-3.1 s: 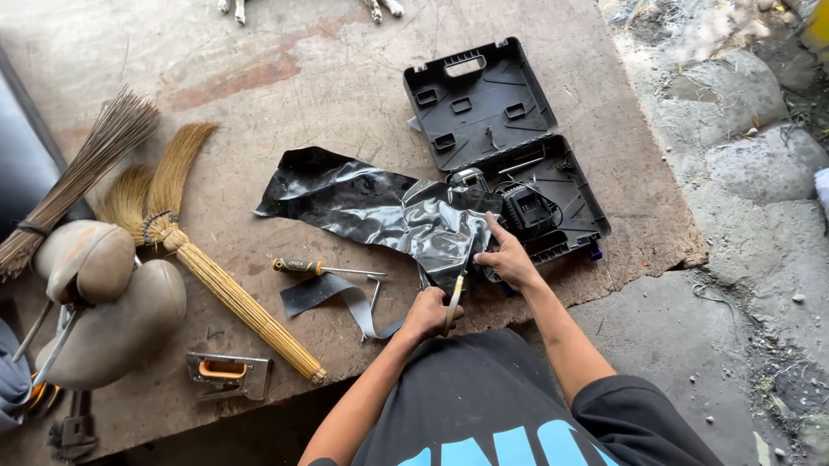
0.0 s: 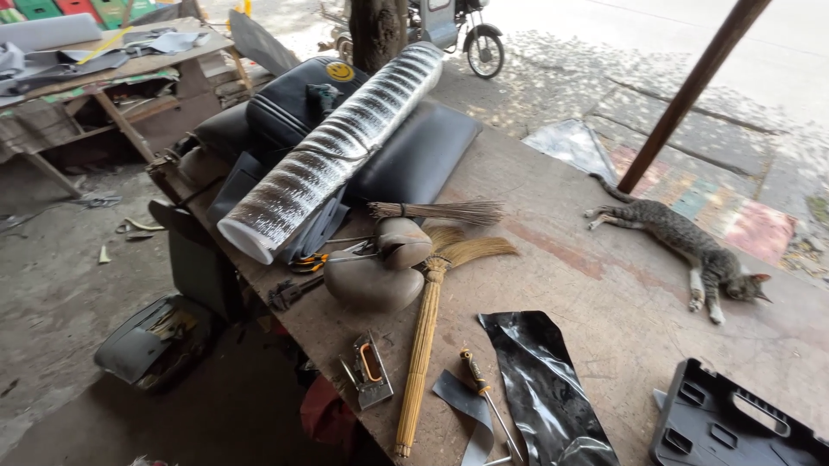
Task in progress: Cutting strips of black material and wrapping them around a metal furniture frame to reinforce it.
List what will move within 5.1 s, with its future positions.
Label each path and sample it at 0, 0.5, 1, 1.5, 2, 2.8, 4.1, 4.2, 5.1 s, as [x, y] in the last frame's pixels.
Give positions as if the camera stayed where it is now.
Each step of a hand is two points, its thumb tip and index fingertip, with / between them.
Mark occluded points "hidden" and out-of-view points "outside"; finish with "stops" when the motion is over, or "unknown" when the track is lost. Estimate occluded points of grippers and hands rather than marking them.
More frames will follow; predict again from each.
gold-handled scissors: hidden [466, 413] [487, 428] [492, 453] outside outside [524, 400] [525, 368] outside
glossy black vinyl sheet: hidden hidden hidden [532, 394] [553, 409] [541, 405] [538, 385] [534, 378] [534, 418]

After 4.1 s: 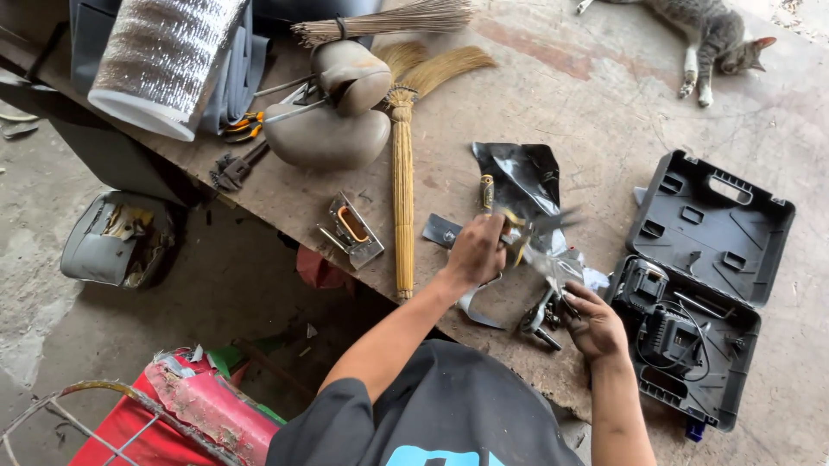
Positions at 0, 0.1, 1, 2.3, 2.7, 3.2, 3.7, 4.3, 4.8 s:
gold-handled scissors: [522, 233] [524, 203] [466, 386] [487, 384] [502, 375] [512, 357] [512, 334] [523, 319] [523, 309]
glossy black vinyl sheet: [534, 214] [531, 210] [530, 246] [525, 249] [523, 251] [521, 253] [519, 252] [529, 245] [525, 252]
left hand: [500, 245]/[504, 236] [503, 220]/[504, 209] [479, 411]/[465, 398] [493, 416]/[481, 401] [509, 409]/[503, 399] [516, 389]/[518, 395] [517, 366]/[518, 374] [521, 349]/[521, 359] [518, 341]/[517, 345]
right hand: [569, 295]/[573, 279] [568, 282]/[574, 264] [503, 331]/[515, 290] [509, 355]/[527, 307] [515, 353]/[529, 307] [522, 340]/[539, 295] [521, 317]/[537, 281] [541, 289]/[557, 261] [535, 306]/[562, 264]

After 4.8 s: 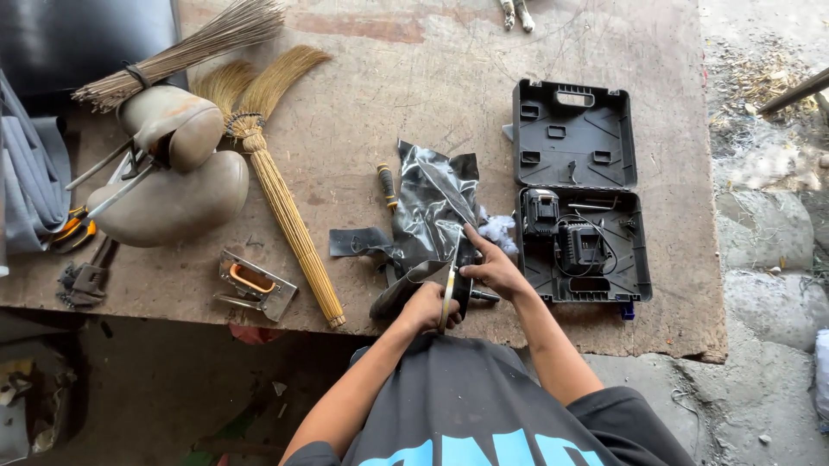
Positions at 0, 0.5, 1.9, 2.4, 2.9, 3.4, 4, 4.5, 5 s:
gold-handled scissors: [451, 280] [461, 277] [464, 271] [469, 269] [473, 261] [477, 247] [347, 332] [361, 370] [399, 332]
glossy black vinyl sheet: [430, 227] [441, 230] [438, 253] [446, 254] [440, 253] [386, 263] [386, 263] [386, 263] [338, 209]
black vinyl strip with gray backing: hidden hidden hidden hidden hidden [535, 244] [408, 275] [384, 294] [384, 294]
left hand: [458, 310]/[459, 314] [468, 306]/[469, 313] [468, 302]/[460, 314] [467, 301]/[451, 307] [476, 290]/[462, 282] [481, 273]/[472, 267] [376, 344]/[369, 332] [396, 389]/[384, 373] [418, 360]/[400, 333]
right hand: [460, 272]/[468, 223] [472, 256]/[485, 216] [482, 258]/[499, 214] [492, 248]/[511, 209] [495, 265]/[507, 219] [522, 258]/[547, 214] [387, 264]/[388, 230] [360, 224]/[374, 223] [371, 243]/[348, 202]

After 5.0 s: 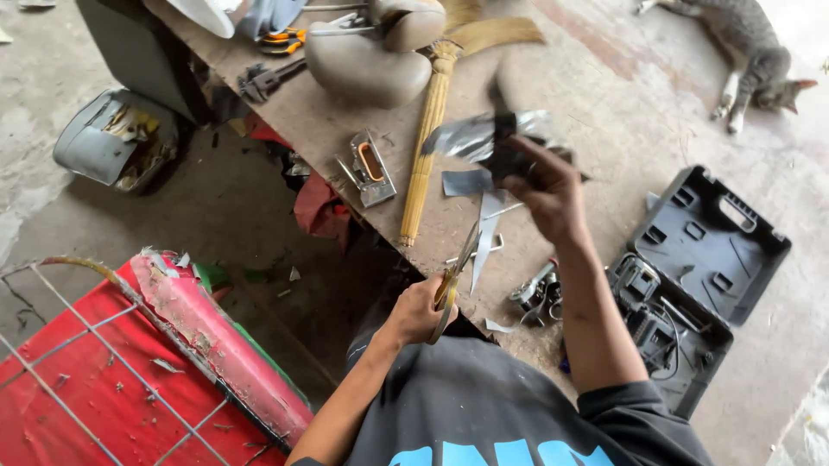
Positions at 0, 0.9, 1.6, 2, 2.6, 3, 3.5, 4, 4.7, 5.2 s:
gold-handled scissors: [452, 278] [482, 300] [500, 297] [514, 291] [519, 281] [520, 270] [523, 271] [523, 268] [531, 264] [533, 266]
glossy black vinyl sheet: [499, 138] [543, 203] [540, 214] [538, 223] [543, 213] [535, 211] [534, 219] [517, 228] [524, 236] [554, 224]
left hand: [454, 308]/[450, 282] [492, 323]/[474, 319] [502, 318]/[489, 320] [509, 318]/[496, 317] [511, 306]/[503, 309] [515, 300]/[508, 303] [515, 297]/[510, 302] [516, 295]/[508, 296] [523, 290]/[518, 294] [521, 294]/[514, 292]
right hand: [500, 184]/[510, 139] [536, 256]/[573, 208] [538, 261]/[558, 224] [536, 279]/[573, 231] [536, 270]/[570, 231] [538, 256]/[563, 222] [548, 248]/[572, 223] [540, 262]/[575, 228] [545, 259]/[582, 227] [561, 255]/[601, 219]

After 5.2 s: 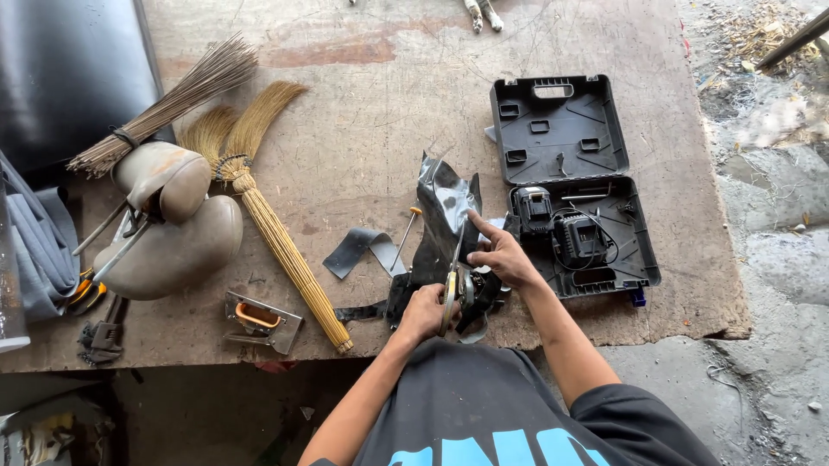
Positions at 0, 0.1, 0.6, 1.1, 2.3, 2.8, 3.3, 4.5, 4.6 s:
gold-handled scissors: [452, 280] [451, 279] [456, 282] [452, 282] [382, 297] [332, 360] [360, 433] outside outside
glossy black vinyl sheet: [438, 233] [436, 231] [438, 237] [428, 257] [443, 249] stops
black vinyl strip with gray backing: [363, 312] [363, 312] [363, 312] [363, 312] [349, 314] [352, 356] [370, 427] outside outside
long black vinyl strip with gray backing: hidden hidden hidden [468, 263] [554, 292] [604, 216] [452, 300] outside outside
left hand: [463, 312]/[458, 312] [462, 310]/[457, 311] [468, 315]/[463, 316] [467, 309]/[467, 303] [376, 320]/[367, 309] [363, 351]/[352, 357] [385, 422]/[374, 423] outside outside
right hand: [461, 259]/[463, 204] [461, 266]/[461, 207] [468, 262]/[473, 210] [468, 283]/[470, 218] [502, 285]/[503, 249] [632, 207]/[629, 195] [447, 276]/[456, 282] outside outside

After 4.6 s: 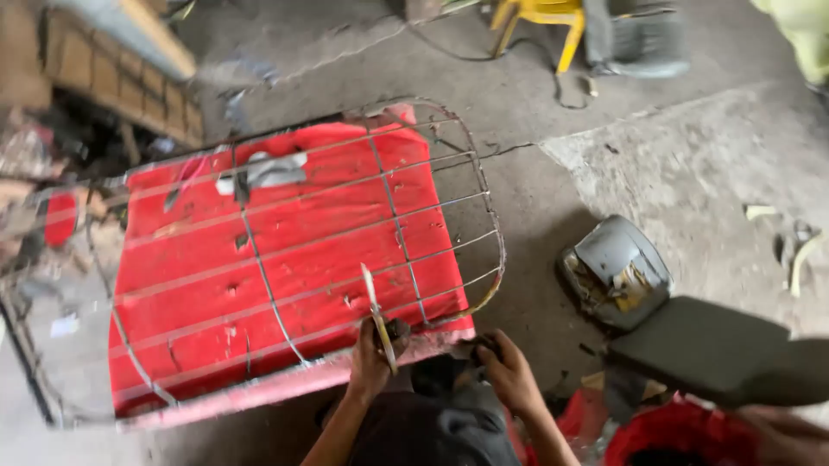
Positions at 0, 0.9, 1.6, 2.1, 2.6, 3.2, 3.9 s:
gold-handled scissors: [378, 321] [378, 397] outside outside hidden hidden hidden
black vinyl strip with gray backing: [398, 333] [384, 393] outside outside hidden hidden hidden
long black vinyl strip with gray backing: [474, 355] [417, 390] outside outside hidden hidden hidden
metal wire furniture frame: [259, 265] [259, 265] [259, 265] [259, 265] [259, 265] [302, 229] [303, 239]
left hand: [408, 341]/[390, 323] [410, 390]/[384, 396] outside outside outside [447, 303]/[454, 311] [458, 306]/[472, 300]
right hand: [479, 349]/[474, 348] [427, 371]/[396, 355] unknown

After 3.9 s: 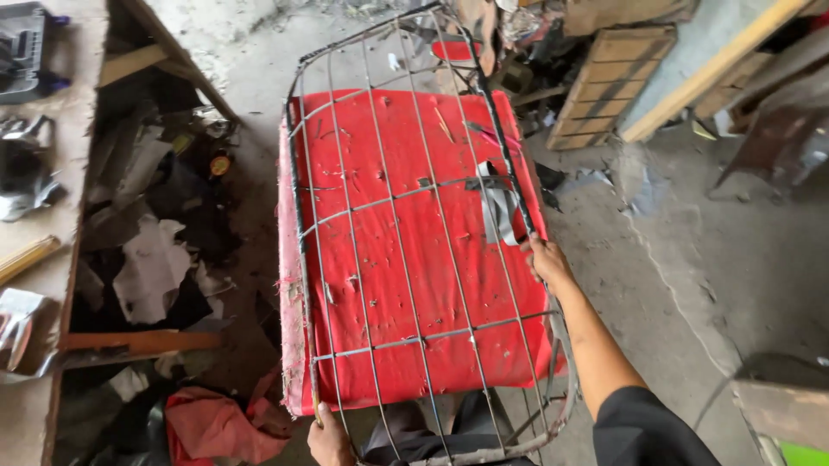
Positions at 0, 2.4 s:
bunch of short gray vinyl strips: [497, 205] [498, 255]
right hand: [533, 232]/[521, 250] [491, 237]/[493, 232]

